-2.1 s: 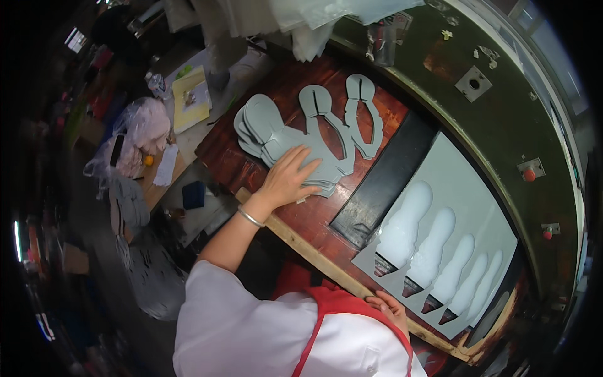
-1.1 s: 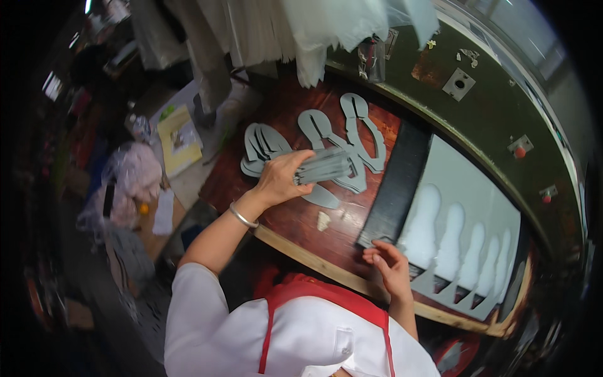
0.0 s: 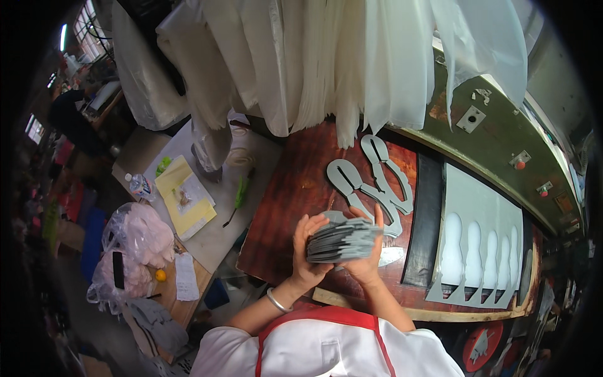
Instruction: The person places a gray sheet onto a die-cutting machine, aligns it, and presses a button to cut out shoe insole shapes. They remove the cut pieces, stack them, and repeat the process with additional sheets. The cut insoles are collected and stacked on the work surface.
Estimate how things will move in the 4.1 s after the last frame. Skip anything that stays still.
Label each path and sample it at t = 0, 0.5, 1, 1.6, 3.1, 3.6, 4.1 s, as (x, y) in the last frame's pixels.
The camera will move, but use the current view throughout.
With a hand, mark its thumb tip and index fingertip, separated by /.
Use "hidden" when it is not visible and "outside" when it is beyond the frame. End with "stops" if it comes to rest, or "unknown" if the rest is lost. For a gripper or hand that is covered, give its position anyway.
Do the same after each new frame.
thick stack of gray die-cut shoe pieces: (341, 240) (345, 229) (344, 228) (365, 255) (477, 271) (503, 256) (549, 252)
bunch of gray leaf-shaped offcuts: hidden hidden hidden (317, 230) (285, 206) (347, 242) (347, 242)
left hand: (334, 270)/(307, 214) (340, 271)/(314, 215) (338, 258)/(317, 217) (321, 244)/(313, 206) (261, 177)/(275, 177) (440, 263)/(444, 187) (552, 247)/(567, 189)
right hand: (335, 267)/(371, 206) (345, 262)/(373, 206) (345, 245)/(362, 217) (376, 261)/(362, 227) (501, 283)/(489, 259) (497, 305)/(495, 262) (531, 312)/(533, 243)

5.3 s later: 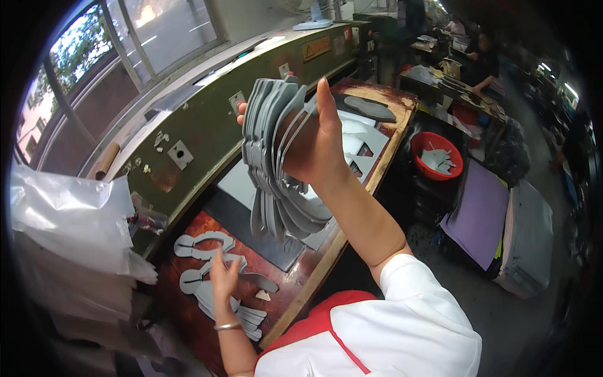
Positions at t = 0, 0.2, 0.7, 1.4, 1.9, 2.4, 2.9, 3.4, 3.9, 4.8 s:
thick stack of gray die-cut shoe pieces: (276, 160) (268, 164) (265, 162) (275, 192) (256, 205) (262, 197) (242, 235) (266, 243) (281, 231) (277, 223)
thin stack of gray die-cut shoe pieces: (209, 273) (209, 273) (209, 273) (209, 273) (209, 273) (209, 273) (209, 273) (209, 274) (204, 267) (259, 227)
left hand: (237, 258)/(222, 243) (233, 242)/(199, 222) (264, 221)/(243, 201) (290, 261)/(272, 255) (295, 269)/(295, 266) (284, 266)/(273, 249) (256, 244)/(215, 230) (225, 276)/(210, 263) (216, 264)/(205, 251) (239, 204)/(256, 203)
right hand: (321, 81)/(269, 93) (303, 93)/(253, 108) (230, 191)/(232, 157) (293, 137)/(278, 144) (284, 135)/(254, 145) (272, 136)/(244, 153) (258, 224)/(228, 230) (266, 232)/(256, 214) (292, 208)/(279, 200) (304, 240)/(249, 215)

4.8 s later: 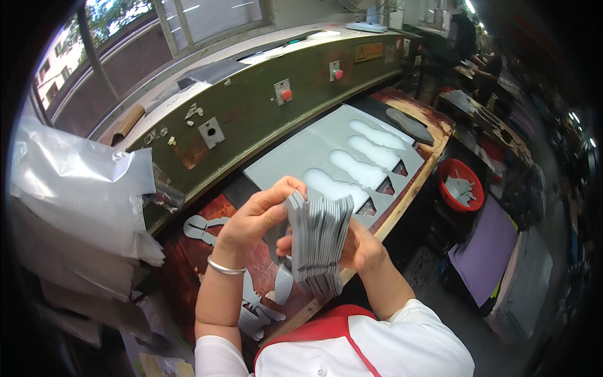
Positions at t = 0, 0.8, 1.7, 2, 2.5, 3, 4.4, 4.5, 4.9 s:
thick stack of gray die-cut shoe pieces: (325, 240) (390, 218) (310, 215) (263, 263) (223, 352) outside hidden hidden hidden
thin stack of gray die-cut shoe pieces: (207, 229) (217, 231) (225, 258) (228, 277) hidden hidden hidden hidden hidden
left hand: (287, 212)/(302, 211) (233, 248)/(227, 236) (210, 250)/(217, 241) (228, 249)/(233, 240) (206, 370)/(176, 357) outside unknown
right hand: (355, 266)/(291, 222) (466, 225)/(390, 174) (381, 180)/(291, 179) (329, 208)/(238, 243) (261, 323)/(197, 332) outside unknown

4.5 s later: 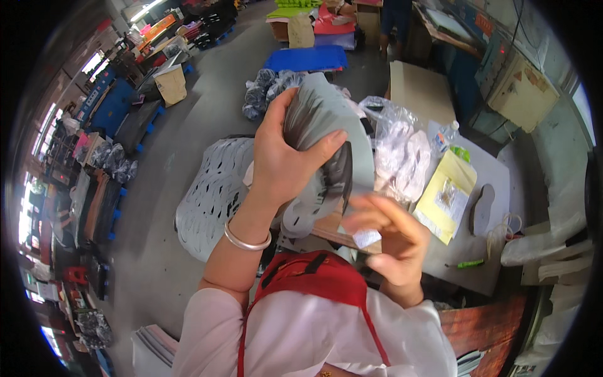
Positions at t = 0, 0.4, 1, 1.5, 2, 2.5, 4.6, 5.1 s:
thick stack of gray die-cut shoe pieces: (322, 146) (314, 164) (252, 250) (253, 187) (296, 199) (292, 195) hidden hidden
bunch of gray leaf-shaped offcuts: (469, 363) (469, 363) hidden hidden hidden hidden outside hidden
left hand: (342, 134)/(304, 94) (304, 127)/(285, 102) (203, 218)/(216, 217) (218, 225)/(231, 218) (288, 239)/(291, 238) (281, 208)/(271, 194) outside unknown
right hand: (367, 253)/(369, 188) (355, 186)/(326, 175) (291, 288)/(296, 249) (273, 158)/(268, 139) (305, 170)/(297, 164) (341, 189)/(347, 174) outside unknown

